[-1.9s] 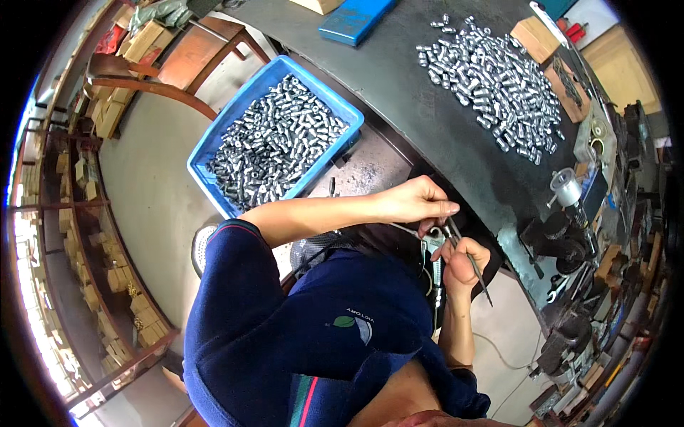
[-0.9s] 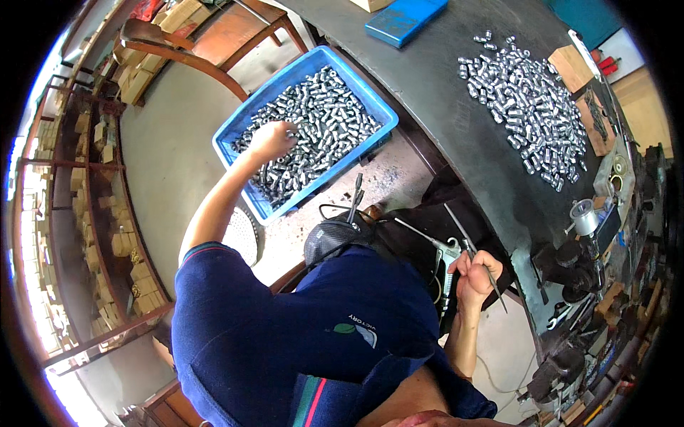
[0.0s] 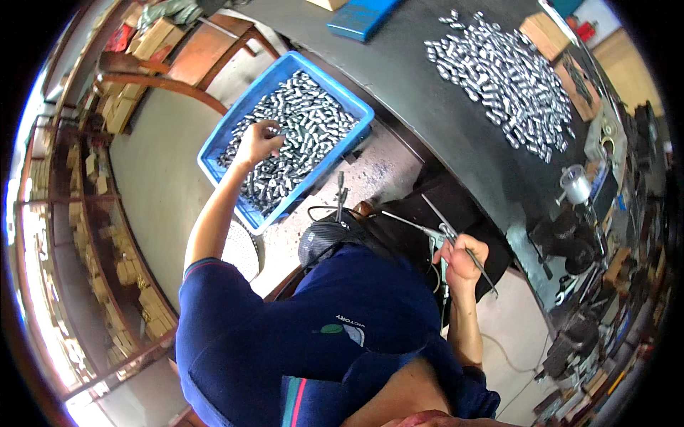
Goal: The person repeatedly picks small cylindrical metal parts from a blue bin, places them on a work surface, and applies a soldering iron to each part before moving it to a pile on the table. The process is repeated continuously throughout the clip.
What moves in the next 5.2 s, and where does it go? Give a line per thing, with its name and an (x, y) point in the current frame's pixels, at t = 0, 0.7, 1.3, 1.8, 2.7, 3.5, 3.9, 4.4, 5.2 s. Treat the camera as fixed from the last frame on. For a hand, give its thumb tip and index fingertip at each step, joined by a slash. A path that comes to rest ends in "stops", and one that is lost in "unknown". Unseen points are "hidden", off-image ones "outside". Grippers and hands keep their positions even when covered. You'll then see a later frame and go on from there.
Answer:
long thin metal file: (461, 242) (454, 247) (449, 249) (467, 263) (443, 236) (454, 249) (455, 240) (458, 237) (465, 266)
short metal plug gauge: (449, 237) (440, 236) (442, 237) (453, 255) (425, 228) (434, 238) (439, 233) (440, 225) (452, 263)
small cylindrical metal part: (271, 131) (416, 206) (426, 220) (412, 194) (390, 181) (407, 179) (406, 179) (412, 183) (460, 124)
left hand: (282, 141)/(280, 133) (416, 187)/(423, 210) (432, 224)/(433, 221) (418, 203)/(422, 196) (393, 192)/(402, 183) (409, 187)/(418, 176) (407, 188)/(419, 177) (411, 187)/(422, 177) (471, 132)/(469, 126)
right hand: (453, 247)/(458, 263) (438, 250)/(451, 259) (431, 250)/(446, 259) (453, 268)/(464, 279) (426, 241)/(432, 249) (437, 251)/(450, 261) (435, 244)/(442, 252) (441, 237)/(445, 247) (451, 271)/(458, 286)

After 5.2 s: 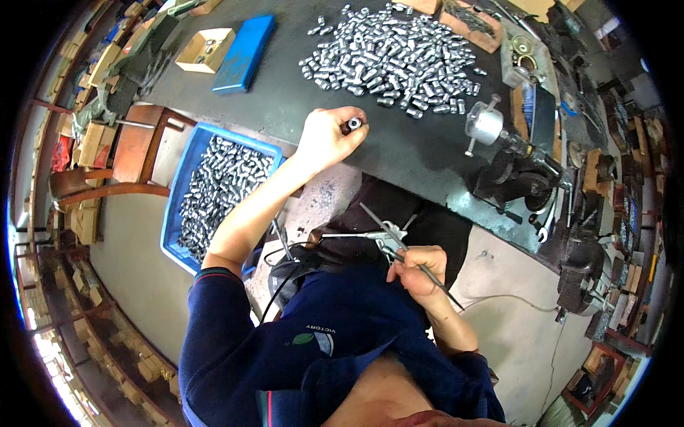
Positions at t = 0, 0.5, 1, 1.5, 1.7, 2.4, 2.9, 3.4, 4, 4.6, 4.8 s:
long thin metal file: (413, 255) (417, 253) (391, 246) (391, 248) (393, 248) (398, 251) (390, 252) (404, 247) (396, 263) (413, 254) (403, 258)
short metal plug gauge: (399, 257) (406, 256) (383, 250) (382, 251) (384, 251) (378, 247) (368, 241) (386, 244) (375, 265) (394, 255) (383, 256)
small cylindrical metal part: (352, 125) (349, 46) hidden hidden hidden hidden hidden hidden hidden hidden hidden
small cylindrical metal part: hidden hidden hidden hidden hidden (341, 228) (352, 229) (353, 221) (334, 212) (324, 166) (363, 124)
left hand: (365, 128)/(362, 122) (359, 53)/(356, 39) (206, 208)/(204, 194) (214, 214)/(216, 207) (219, 220)/(220, 212) (332, 210)/(348, 224) (352, 221)/(360, 233) (354, 228)/(359, 217) (334, 217)/(338, 203) (328, 169)/(330, 158) (369, 125)/(369, 114)
right hand: (401, 265)/(414, 276) (401, 261)/(418, 276) (386, 264)/(404, 266) (384, 260)/(401, 268) (384, 257)/(401, 268) (387, 256)/(403, 261) (370, 261)/(392, 258) (387, 255)/(402, 262) (385, 274)/(403, 279) (399, 264)/(415, 272) (392, 264)/(406, 272)

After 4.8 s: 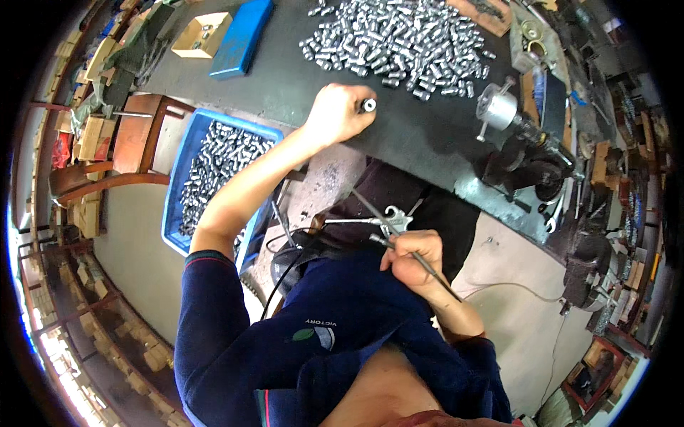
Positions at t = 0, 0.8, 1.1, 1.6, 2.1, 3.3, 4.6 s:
long thin metal file: (408, 247) (423, 215) (416, 221) (401, 224) stops
short metal plug gauge: (388, 244) (397, 228) (401, 222) (399, 230) (382, 224) (375, 219) (374, 220)
small cylindrical metal part: (367, 106) (382, 183) (387, 218) hidden hidden hidden hidden
left hand: (373, 107)/(373, 96) (400, 213)/(391, 215) (380, 228)/(375, 220) (224, 174)/(227, 163) (220, 174)/(212, 177) (341, 185)/(348, 208) (361, 206)/(366, 202)
right hand: (397, 252)/(411, 261) (412, 220)/(423, 234) (409, 231)/(421, 237) (406, 238)/(419, 243) (389, 233)/(396, 243) (380, 234)/(397, 239) (374, 231)/(387, 242)

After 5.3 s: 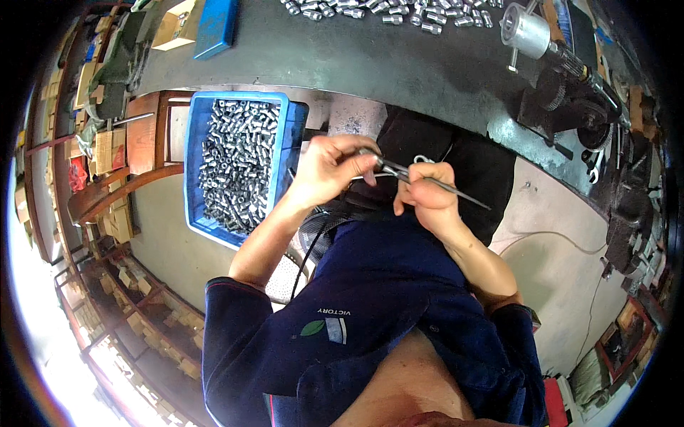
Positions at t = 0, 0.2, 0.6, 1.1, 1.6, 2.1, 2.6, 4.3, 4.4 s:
long thin metal file: (425, 177) (443, 196) (428, 208) (439, 192) (444, 191) (448, 183) (451, 175) (426, 174) (422, 174)
short metal plug gauge: (402, 176) (422, 195) (402, 209) (412, 190) (425, 194) (423, 175) (426, 171) (418, 176) (414, 176)
small cylindrical metal part: (366, 156) (344, 140) (351, 145) (332, 126) (362, 53) (390, 138) (407, 162) hidden hidden
left hand: (374, 157)/(377, 155) (355, 145)/(352, 131) (354, 152)/(353, 135) (339, 128)/(337, 115) (368, 58)/(363, 42) (406, 134)/(408, 127) (411, 165)/(420, 162) (231, 166)/(228, 155) (235, 169)/(234, 157)
right hand: (409, 185)/(427, 200) (430, 202)/(449, 219) (413, 218)/(434, 226) (421, 200)/(442, 210) (430, 209)/(450, 216) (426, 191)/(447, 202) (428, 178)/(443, 196) (425, 187)/(445, 197) (420, 187)/(442, 198)

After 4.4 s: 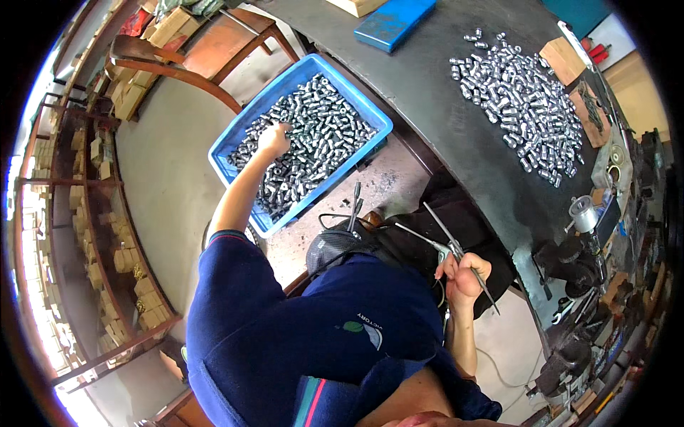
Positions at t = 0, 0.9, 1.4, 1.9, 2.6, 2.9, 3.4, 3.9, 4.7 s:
long thin metal file: (464, 256) (464, 258) (460, 260) (472, 267) (451, 247) (481, 275) (471, 283) (472, 283) (463, 273)
short metal plug gauge: (457, 254) (451, 250) (450, 246) (461, 260) (438, 233) (469, 269) (459, 276) (462, 278) (453, 270)
small cylindrical metal part: hidden (428, 207) (439, 234) (430, 195) (435, 213) (450, 168) (467, 156) hidden hidden
left hand: (286, 140)/(292, 129) (423, 216)/(436, 207) (430, 237)/(449, 232) (434, 208)/(439, 199) (432, 219)/(444, 208) (453, 176)/(457, 167) (473, 166)/(474, 157) (537, 102)/(539, 83) (317, 134)/(316, 132)
right hand: (460, 264)/(464, 280) (450, 260)/(460, 273) (443, 258)/(458, 267) (457, 270)/(466, 281) (436, 249)/(440, 258) (466, 277)/(473, 293) (458, 284)/(463, 299) (457, 284)/(462, 301) (448, 276)/(454, 291)

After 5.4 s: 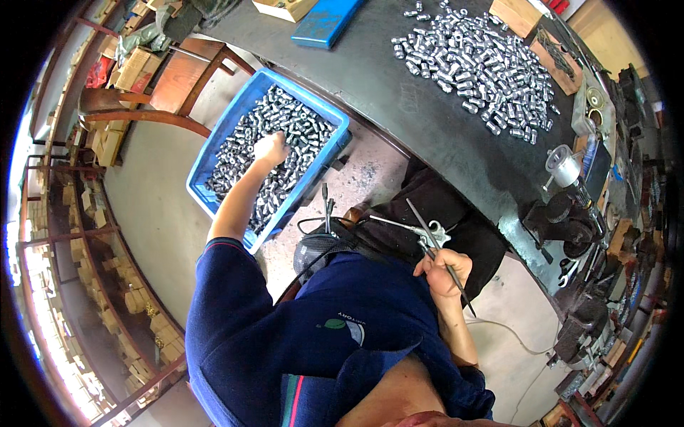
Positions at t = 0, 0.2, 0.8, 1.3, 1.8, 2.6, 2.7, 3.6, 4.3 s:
short metal plug gauge: (432, 255) (433, 256) (424, 242) (422, 237) (433, 257) (426, 245) (438, 254) (434, 259) (428, 251)
small cylindrical metal part: hidden hidden (395, 207) (406, 222) (388, 193) (382, 172) (383, 155) hidden hidden
left hand: (286, 148)/(281, 143) (286, 149)/(279, 149) (394, 189)/(397, 205) (412, 223)/(409, 219) (391, 202)/(396, 192) (386, 178)/(392, 167) (387, 161)/(391, 151) (299, 96)/(298, 83) (277, 143)/(270, 136)
right hand: (430, 262)/(435, 275) (430, 261)/(437, 273) (420, 251)/(440, 263) (415, 255)/(433, 259) (435, 262)/(447, 276) (427, 254)/(439, 265) (437, 261)/(450, 275) (431, 265)/(440, 278) (426, 260)/(432, 271)

